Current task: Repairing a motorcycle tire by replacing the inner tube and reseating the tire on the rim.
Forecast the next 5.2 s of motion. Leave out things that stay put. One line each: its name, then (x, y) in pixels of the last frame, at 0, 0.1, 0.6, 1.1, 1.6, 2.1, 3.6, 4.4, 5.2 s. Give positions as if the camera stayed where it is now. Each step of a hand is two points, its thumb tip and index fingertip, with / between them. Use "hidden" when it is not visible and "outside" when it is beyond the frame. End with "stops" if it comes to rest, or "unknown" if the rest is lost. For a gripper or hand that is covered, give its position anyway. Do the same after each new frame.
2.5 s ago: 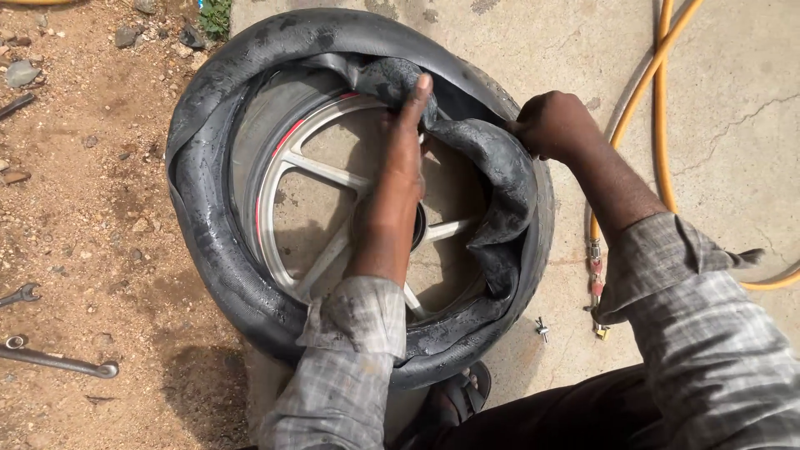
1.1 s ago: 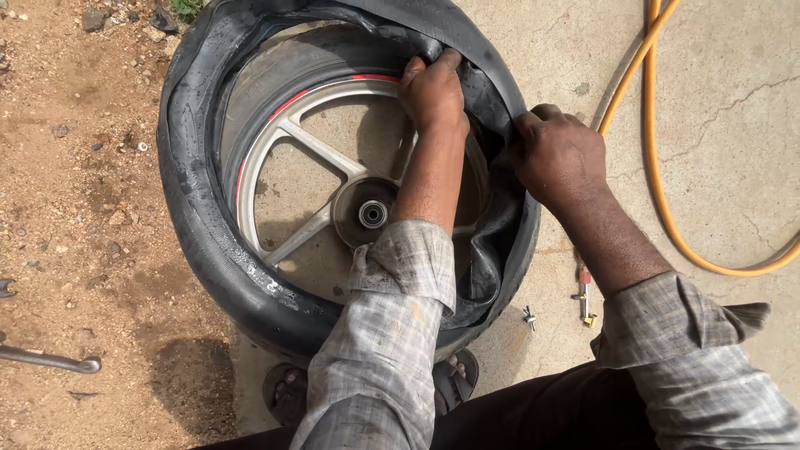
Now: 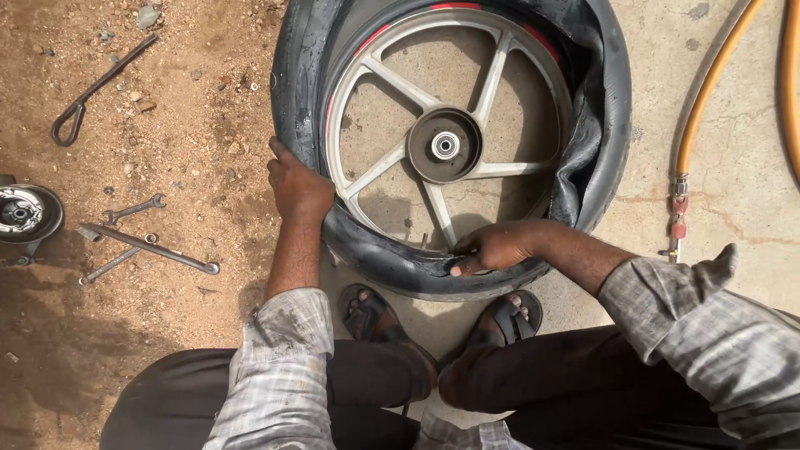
black rubber inner tube: (298, 112) (296, 113) (279, 141) (284, 122) (281, 122) (275, 130) (309, 121) (328, 136) (343, 151)
motorcycle wheel with tire: (445, 145) (445, 145) (445, 145) (445, 145) (445, 145) (445, 145) (445, 145) (445, 145) (494, 168)
left hand: (322, 182)/(263, 137) (324, 186)/(261, 139) (303, 216)/(248, 167) (308, 191)/(250, 148) (303, 185)/(247, 142) (313, 180)/(243, 152) (349, 173)/(284, 169) (393, 190)/(353, 164) (391, 280)/(412, 250)
right hand: (456, 276)/(456, 258) (473, 224)/(473, 205) (528, 198)/(552, 196) (490, 276)/(492, 234) (538, 273)/(542, 261) (529, 291)/(542, 258) (460, 272)/(468, 245) (451, 218)/(458, 206) (441, 217)/(442, 214)

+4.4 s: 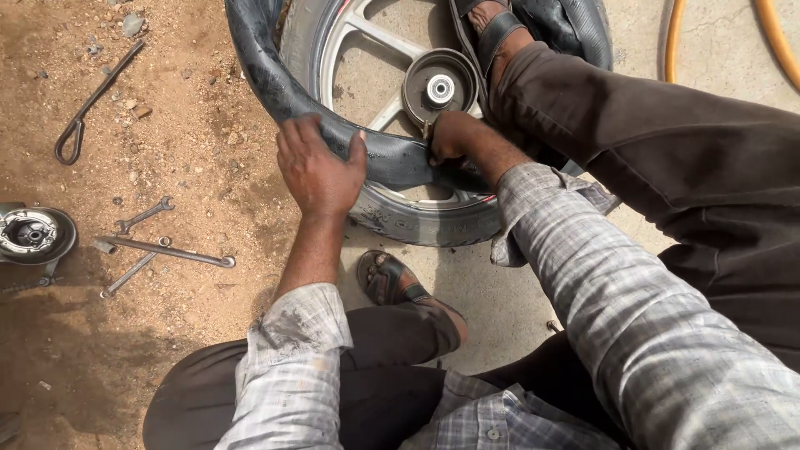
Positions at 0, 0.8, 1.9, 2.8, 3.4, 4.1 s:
black rubber inner tube: (288, 100) (312, 117) (303, 103) (308, 129) (305, 173) (349, 124)
left hand: (358, 135)/(314, 118) (382, 232)/(397, 199) (403, 236)/(401, 209) (275, 99)/(250, 89) (277, 95)/(251, 111) (374, 263)/(381, 216)
right hand: (433, 163)/(439, 152) (421, 163)/(424, 162) (413, 186)/(418, 192) (461, 247)/(461, 207) (394, 185)/(411, 151) (344, 136)/(367, 97)

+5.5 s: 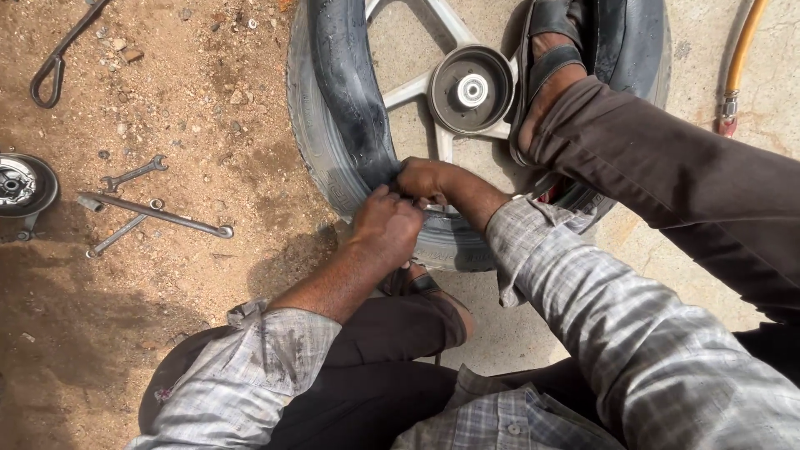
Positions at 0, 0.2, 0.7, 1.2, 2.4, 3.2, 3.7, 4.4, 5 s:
black rubber inner tube: (356, 119) (355, 117) (349, 119) outside (404, 170) (460, 223) (462, 233) (442, 226) (442, 226)
motorcycle wheel with tire: (471, 90) (467, 94) (466, 96) (480, 88) (462, 108) (463, 109) (470, 106) (465, 109) (465, 145)
left hand: (399, 241)/(402, 229) (401, 241)/(400, 226) (399, 277)/(402, 234) (305, 119)/(293, 86) (382, 224)/(388, 208) (407, 259)/(389, 230) (411, 259)/(392, 229) (378, 201)/(335, 198) (332, 171)/(278, 147)
right hand: (392, 192)/(395, 201) (400, 191)/(403, 214) (443, 191)/(473, 231) (406, 242)/(416, 226) (461, 182)/(463, 169) (405, 209)/(387, 172) (405, 219)/(397, 203) (387, 135)/(387, 130) (461, 128)/(460, 80)

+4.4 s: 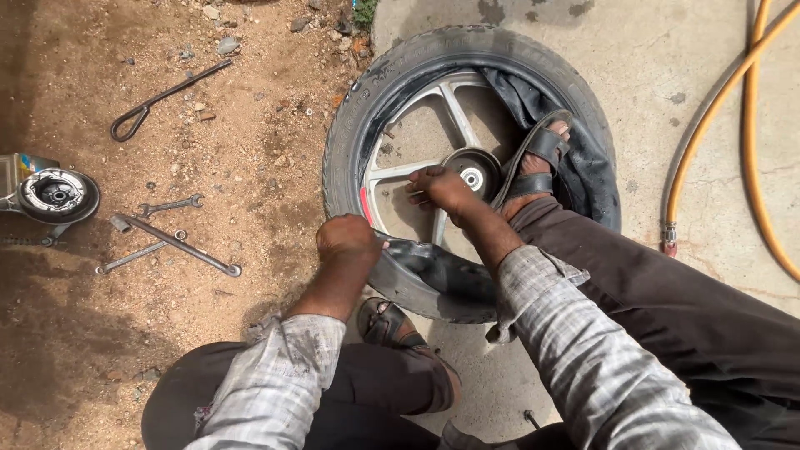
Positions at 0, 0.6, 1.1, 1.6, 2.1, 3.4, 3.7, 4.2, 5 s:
black rubber inner tube: (438, 273) (438, 273) (426, 346) (422, 346) (423, 329) (435, 348) (437, 347) (446, 348) (416, 260)
motorcycle wheel with tire: (471, 179) (467, 210) (477, 211) (485, 208) (484, 200) (477, 209) (476, 207) (471, 210) (494, 172)
left hand: (390, 242)/(351, 234) (355, 210)/(312, 183) (428, 128)/(393, 67) (404, 100)/(396, 65) (405, 88)/(400, 60) (416, 90)/(414, 67) (419, 84)/(414, 66) (418, 85)/(412, 65) (389, 213)/(348, 236)
right hand: (408, 187)/(407, 184) (471, 189)/(473, 154) (467, 151)/(470, 107) (453, 111)/(474, 84) (445, 116)/(444, 79) (436, 119)/(449, 88) (432, 123)/(445, 87) (439, 114)/(435, 90) (433, 272)/(433, 251)

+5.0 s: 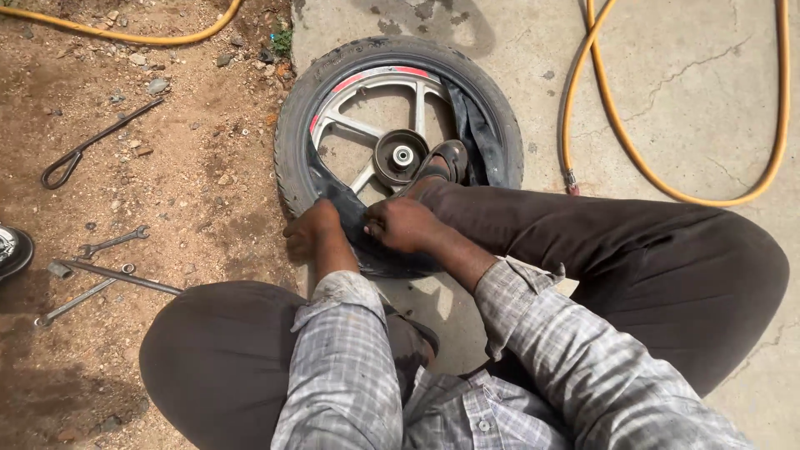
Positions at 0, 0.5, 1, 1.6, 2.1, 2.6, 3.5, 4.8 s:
black rubber inner tube: (350, 225) (350, 225) (400, 273) (343, 246) (340, 245) (318, 129) stops
motorcycle wheel with tire: (401, 156) (393, 161) (403, 175) (406, 167) (397, 168) (404, 177) (417, 178) (421, 176)
left hand: (323, 205)/(291, 235) (318, 195)/(314, 219) (325, 192)/(293, 200) (314, 185)/(302, 197) (307, 186)/(263, 181) (434, 217)/(370, 197) (397, 205)/(375, 188) (390, 197)/(379, 182)
right hand: (366, 230)/(363, 218) (463, 143)/(465, 125) (502, 166)/(500, 156) (479, 177)/(472, 171) (510, 249)/(510, 247) (532, 238)/(539, 234) (491, 179)/(486, 178) (492, 203)/(485, 204)

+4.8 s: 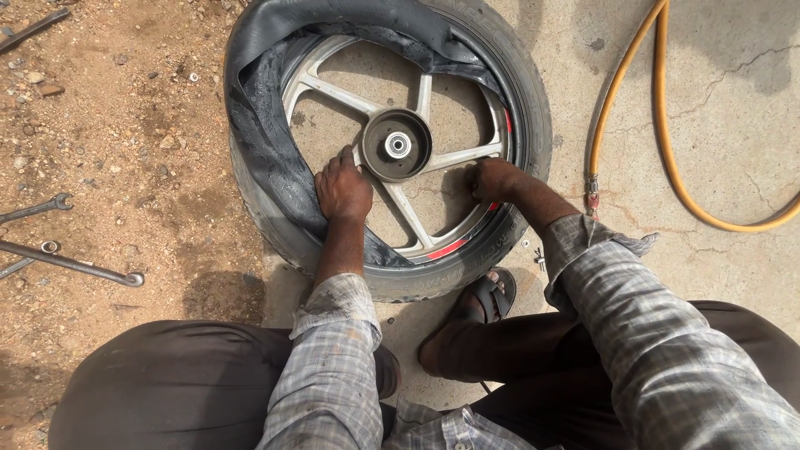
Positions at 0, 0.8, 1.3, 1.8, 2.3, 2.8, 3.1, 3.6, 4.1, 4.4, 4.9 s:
black rubber inner tube: (256, 87) (256, 87) (256, 87) (256, 87) (275, 67) (270, 85) (313, 99) (266, 119) (253, 103) (282, 119) (302, 149)
motorcycle wheel with tire: (398, 145) (394, 144) (396, 143) (391, 147) (396, 138) (409, 143) (412, 161) (396, 130) (401, 134) stops
left hand: (356, 169)/(344, 147) (355, 171)/(342, 149) (358, 171)/(343, 150) (359, 186)/(341, 180) (288, 92)/(258, 89) (279, 103)/(250, 109) (269, 156)/(216, 148) (279, 164)/(270, 165) (271, 127)/(219, 118) (294, 94)/(243, 80) (360, 264)/(366, 243)
right hand: (476, 192)/(468, 189) (465, 196)/(477, 181) (478, 147)/(484, 163) (483, 127)/(487, 143) (411, 151)/(420, 147) (256, 197)/(286, 131) (300, 120)/(316, 120) (321, 206)/(352, 186) (303, 203)/(336, 155) (298, 205)/(303, 164) (305, 139)/(325, 118)

